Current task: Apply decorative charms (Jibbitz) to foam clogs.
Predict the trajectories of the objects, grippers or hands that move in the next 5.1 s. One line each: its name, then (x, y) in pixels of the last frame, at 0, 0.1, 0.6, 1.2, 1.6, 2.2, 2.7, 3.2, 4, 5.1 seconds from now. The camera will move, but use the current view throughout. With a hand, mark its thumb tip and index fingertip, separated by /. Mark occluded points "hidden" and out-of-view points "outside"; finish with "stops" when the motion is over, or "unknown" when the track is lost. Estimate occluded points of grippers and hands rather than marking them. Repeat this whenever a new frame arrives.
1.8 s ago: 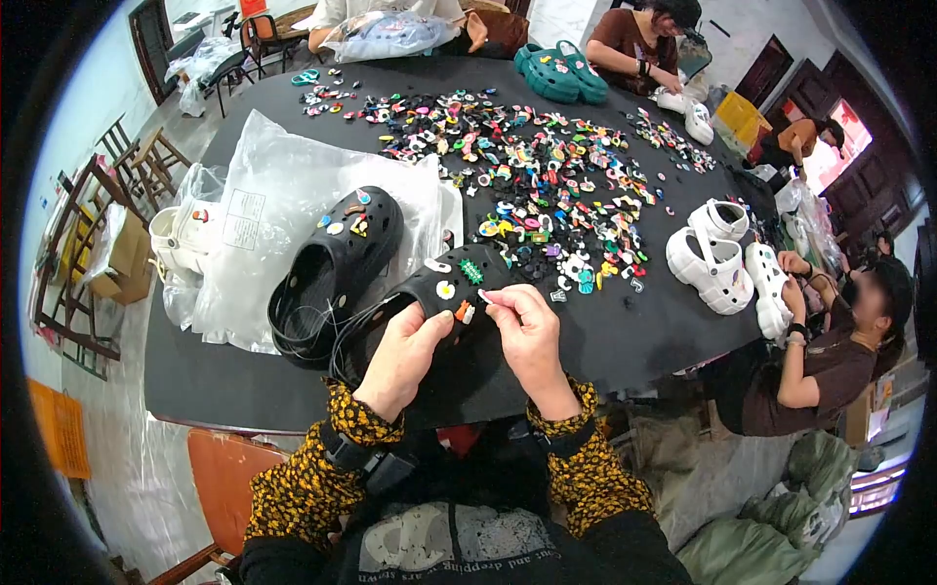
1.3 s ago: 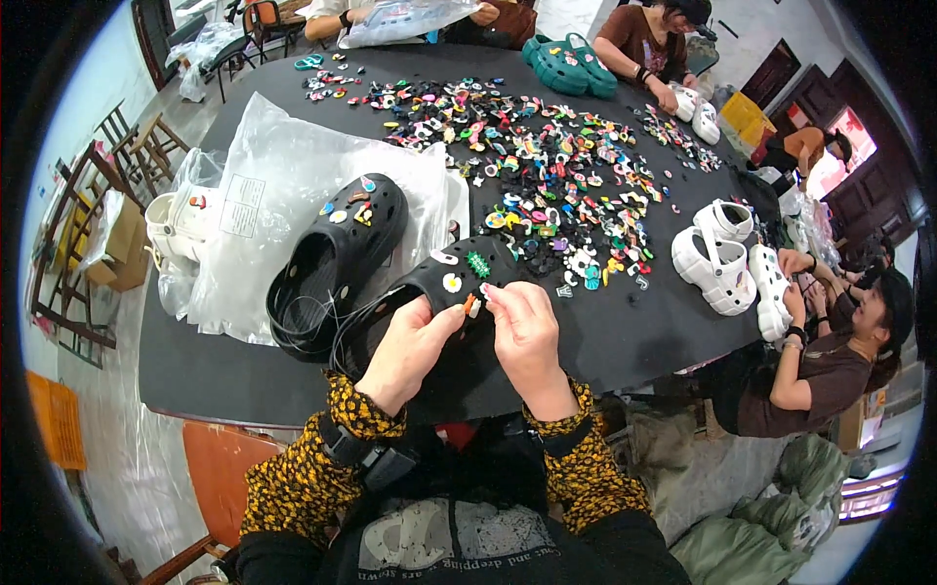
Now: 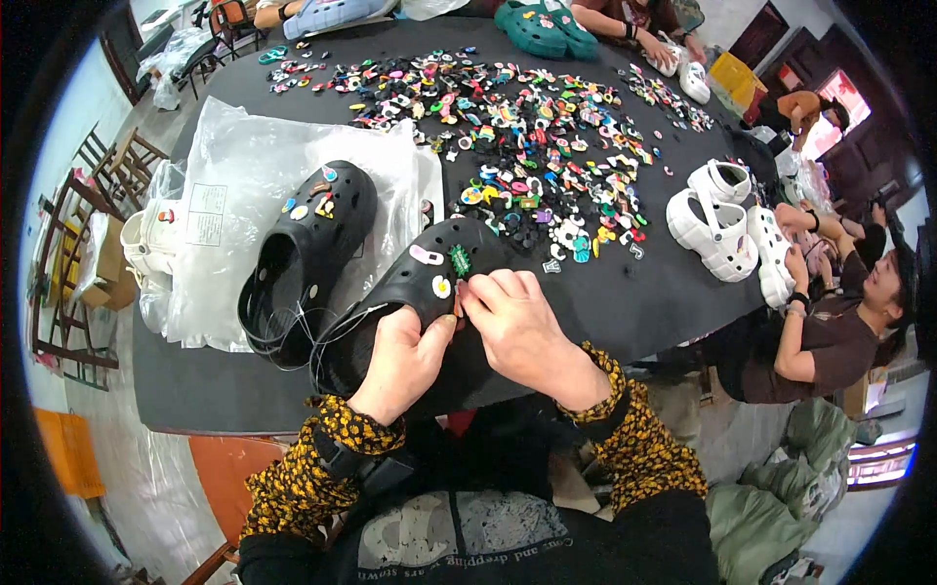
black clog with green and orange charms: (414, 292) (412, 289) (408, 274) (412, 272) (416, 274) (414, 291) stops
pink and white charm: (461, 287) (457, 282) (465, 267) (473, 260) (478, 266) (458, 268) (457, 281) (456, 282) (452, 280) (460, 275)
left hand: (447, 320)/(449, 319) (445, 316)/(448, 315) (436, 291)/(445, 274) (430, 295)/(437, 270) (433, 298)/(439, 276) (458, 316)/(453, 287) (461, 324)/(456, 306) (457, 328)/(458, 314) (456, 328)/(458, 312) (455, 315)/(460, 297)
right hand: (483, 317)/(465, 292) (475, 316)/(463, 291) (476, 276)/(472, 268) (476, 271)/(476, 267) (482, 276)/(483, 274) (478, 279)/(471, 267) (473, 302)/(465, 284) (479, 317)/(462, 288) (478, 309)/(458, 289) (475, 283)/(471, 276)

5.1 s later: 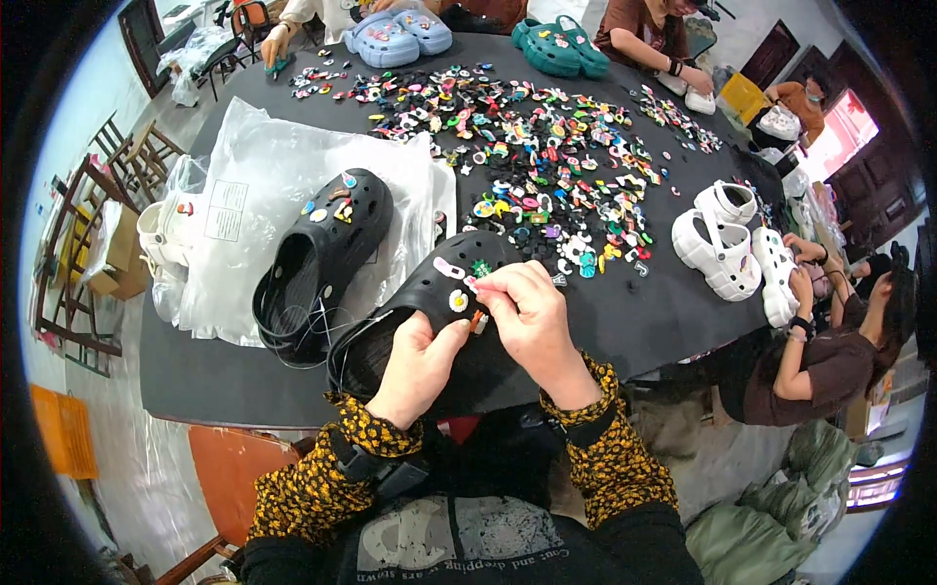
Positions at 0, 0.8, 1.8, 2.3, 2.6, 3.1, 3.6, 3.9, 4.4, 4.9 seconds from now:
black clog with green and orange charms: (427, 303) (440, 322) (436, 317) (427, 313) (418, 315) (408, 297) (443, 313) stops
black clog with blue charm: (322, 259) (322, 259) (322, 259) (322, 259) (322, 259) (322, 259) (332, 247) (332, 245) (361, 234) (370, 235)
pink and white charm: (471, 284) (493, 326) (484, 300) (483, 296) (472, 290) hidden hidden hidden hidden hidden
left hand: (465, 322)/(470, 306) (488, 370)/(490, 353) (474, 347)/(477, 325) (478, 334)/(477, 314) (474, 328)/(467, 304) (433, 339)/(427, 306) (294, 242)/(304, 251) (315, 222)/(332, 227) (384, 267)/(382, 282) (391, 270)/(401, 264)
right hand: (486, 292)/(483, 285) (516, 361)/(496, 327) (503, 326)/(493, 307) (489, 306)/(485, 289) (486, 323)/(469, 289) (471, 290)/(466, 275) (466, 292)/(472, 282) (465, 295)/(469, 284) (534, 275)/(530, 262) (540, 262)/(534, 246)

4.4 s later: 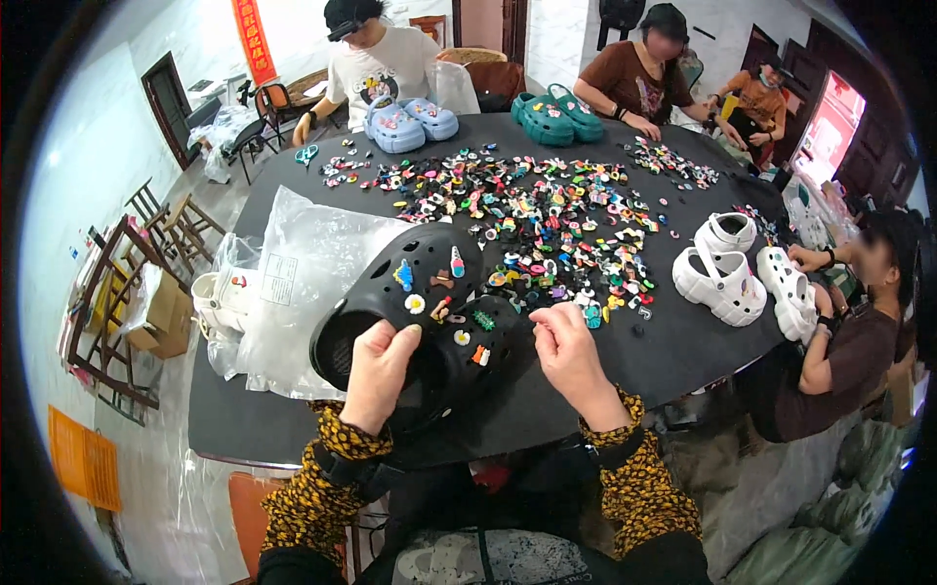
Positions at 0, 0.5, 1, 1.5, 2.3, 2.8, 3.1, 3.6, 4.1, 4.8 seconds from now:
black clog with blue charm: (395, 303) (401, 304) (402, 305) (402, 305) (404, 306) (404, 307) (404, 305) (402, 314) stops
yellow-green charm with black back: hidden hidden hidden hidden (553, 275) (571, 282) (520, 287) (464, 281) (463, 294) (489, 291)
left hand: (414, 328)/(414, 341) (420, 330)/(428, 326) (411, 331)/(420, 325) (409, 331)/(416, 329) (414, 331)/(420, 330) (414, 332)/(421, 327) (406, 322)/(421, 317) (435, 326)/(445, 320) (443, 332)/(451, 327) (430, 322)/(442, 315)
right hand: (541, 328)/(537, 318) (547, 317)/(540, 304) (573, 321)/(562, 311) (548, 290)/(539, 287) (556, 280)/(556, 274) (595, 287)/(559, 257) (537, 289)/(515, 269) (466, 294)/(459, 268) (471, 308)/(468, 291) (490, 297)/(498, 288)

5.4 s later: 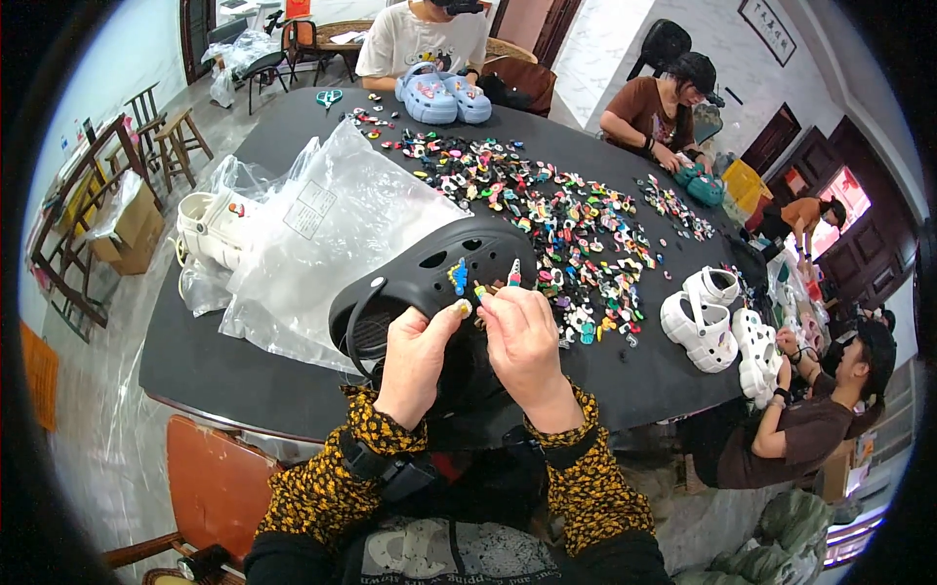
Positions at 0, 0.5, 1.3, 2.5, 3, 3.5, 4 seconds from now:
black clog with blue charm: (427, 294) (430, 297) (424, 298) (420, 292) (423, 290) (438, 289) (448, 278)
left hand: (459, 306)/(468, 300) (465, 305)/(472, 305) (464, 308)/(469, 303) (463, 316)/(459, 318) (450, 313)/(452, 308) (438, 300)/(431, 315) (444, 291)/(420, 316)
right hand: (485, 312)/(487, 299) (497, 305)/(498, 296) (494, 306)/(488, 289) (494, 332)/(482, 304) (485, 311)/(489, 302) (561, 274)/(559, 268) (561, 295)/(558, 294)

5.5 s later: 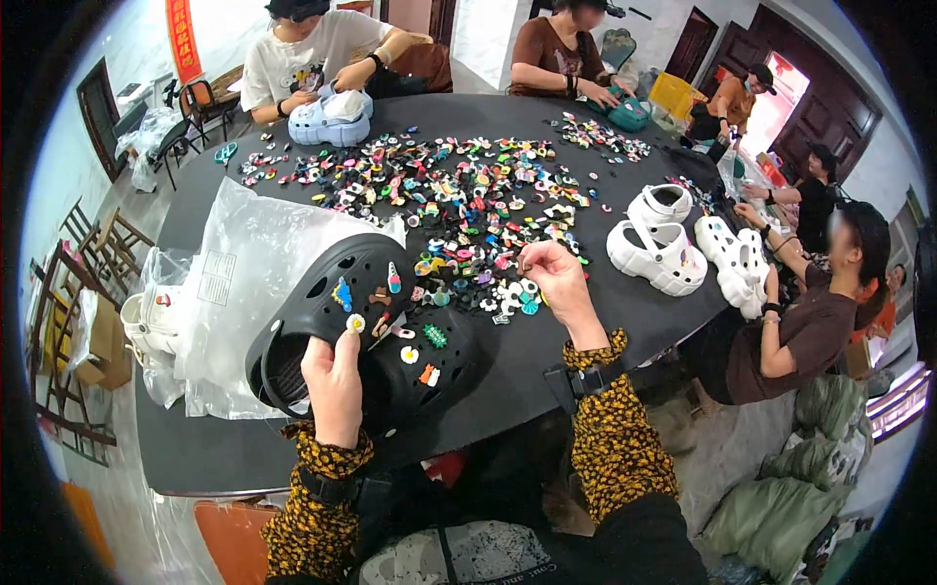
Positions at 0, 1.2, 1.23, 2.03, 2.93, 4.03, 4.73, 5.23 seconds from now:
slim yellow charm: hidden hidden hidden hidden (480, 260) (356, 281) (366, 261) (363, 273)
left hand: (350, 332)/(353, 324) (358, 327)/(361, 322) (357, 328)/(359, 323) (360, 328)/(362, 319) (361, 326)/(364, 325) (325, 317)/(339, 324) (316, 322)/(337, 306) (314, 320)/(343, 296)
right hand: (523, 267)/(527, 263) (515, 254)/(513, 250) (514, 253)/(510, 249) (486, 275)/(483, 262) (484, 268)/(475, 251) (375, 295)/(365, 277) (379, 271)/(376, 257) (378, 288)/(376, 271)

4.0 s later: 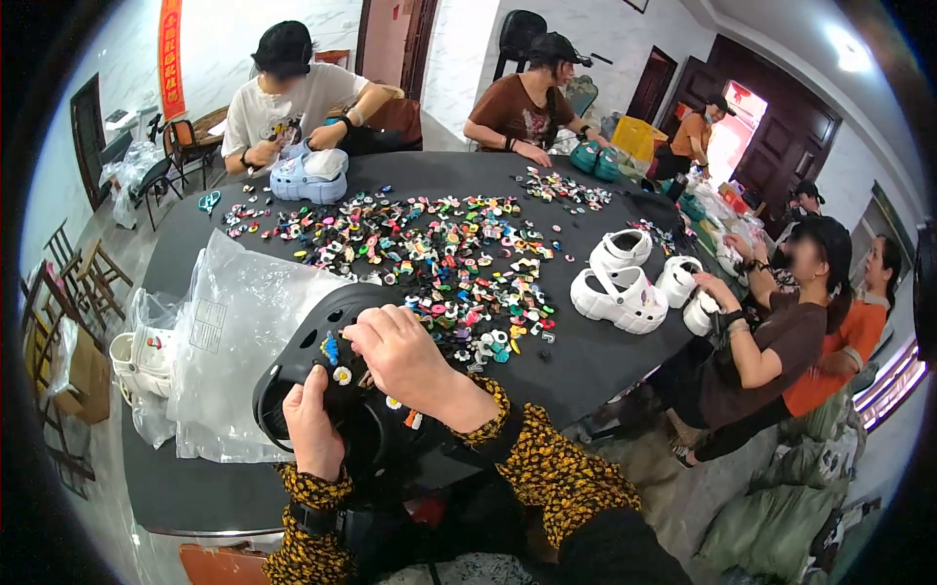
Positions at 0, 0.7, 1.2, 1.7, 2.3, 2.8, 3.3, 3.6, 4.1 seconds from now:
slim yellow charm: (344, 335) (355, 317) (353, 328) (373, 320) (380, 322) (378, 327) (376, 331) (365, 330) (359, 335)
left hand: (314, 367)/(327, 374) (308, 372)/(326, 358) (307, 370)/(331, 348) (336, 375)/(346, 361) (354, 374)/(356, 350) (364, 377)/(367, 354) (369, 382)/(372, 367) (343, 382)/(343, 366) (314, 376)/(327, 352)
right hand: (361, 348)/(352, 332) (366, 326)/(364, 314) (366, 341)/(365, 327) (380, 332)/(384, 320) (392, 337)/(388, 324) (387, 341)/(386, 331) (383, 346)/(382, 333) (377, 353)/(373, 335) (371, 354)/(372, 341)

